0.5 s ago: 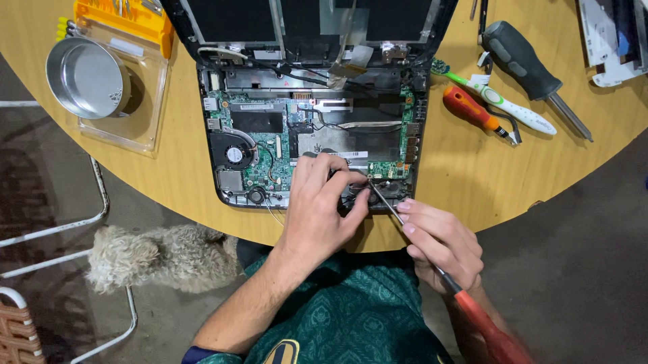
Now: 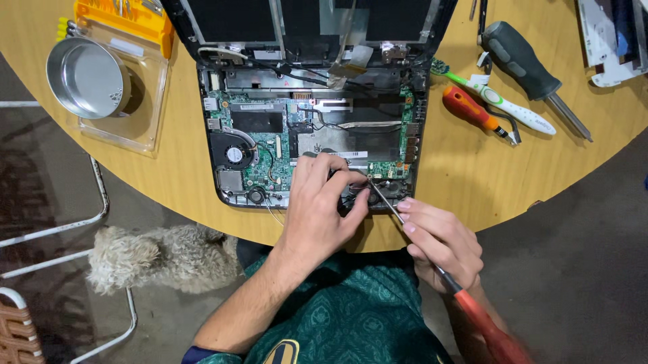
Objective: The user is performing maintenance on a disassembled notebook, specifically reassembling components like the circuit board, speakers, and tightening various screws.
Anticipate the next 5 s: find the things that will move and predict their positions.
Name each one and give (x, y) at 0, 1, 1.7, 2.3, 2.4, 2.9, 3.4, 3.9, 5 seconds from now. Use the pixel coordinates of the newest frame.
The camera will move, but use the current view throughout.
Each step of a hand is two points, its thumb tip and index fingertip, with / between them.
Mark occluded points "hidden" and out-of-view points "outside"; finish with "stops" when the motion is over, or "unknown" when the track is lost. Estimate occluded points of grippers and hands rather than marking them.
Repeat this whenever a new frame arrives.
long red-handled screwdriver: (458, 293) (441, 260) (413, 215) (415, 215) (413, 215) (414, 213) (416, 214) (473, 277) (493, 250)
left hand: (363, 190)/(362, 182) (358, 195)/(354, 197) (355, 196)/(349, 200) (359, 194)/(349, 200) (359, 192)/(349, 200) (357, 178)/(359, 175) (365, 181)/(361, 179) (363, 178)/(354, 181) (355, 180)/(358, 174)
right hand: (407, 253)/(400, 227) (410, 248)/(418, 238) (374, 181)/(397, 212) (378, 184)/(400, 218) (378, 182)/(400, 216) (380, 181)/(402, 217) (381, 182)/(403, 215) (448, 263)/(419, 221) (414, 215)/(397, 198)

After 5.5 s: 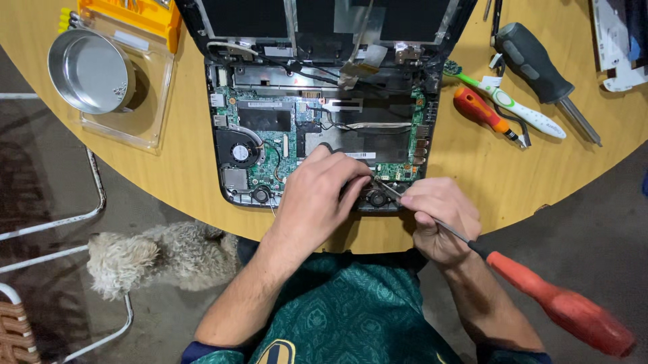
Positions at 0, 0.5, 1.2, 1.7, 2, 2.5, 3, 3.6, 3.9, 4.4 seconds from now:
long red-handled screwdriver: (492, 258) (484, 256) (470, 265) (463, 252) (458, 212) (441, 242) (453, 266) (434, 239) (439, 251) (449, 320)
left hand: (363, 179)/(367, 174) (362, 177)/(367, 174) (361, 179)/(367, 174) (434, 253)/(434, 210) (435, 246)/(443, 220) (421, 252)/(470, 244) (417, 245)/(412, 231) (391, 229)/(410, 228) (399, 294)/(454, 279) (431, 319)/(490, 288)
right hand: (416, 217)/(402, 200) (412, 215)/(402, 196) (401, 218)/(394, 201) (410, 207)/(427, 220) (406, 183)/(421, 172) (489, 317)/(586, 301) (442, 320)/(516, 363) (397, 256)/(432, 241) (396, 239)/(441, 255) outside

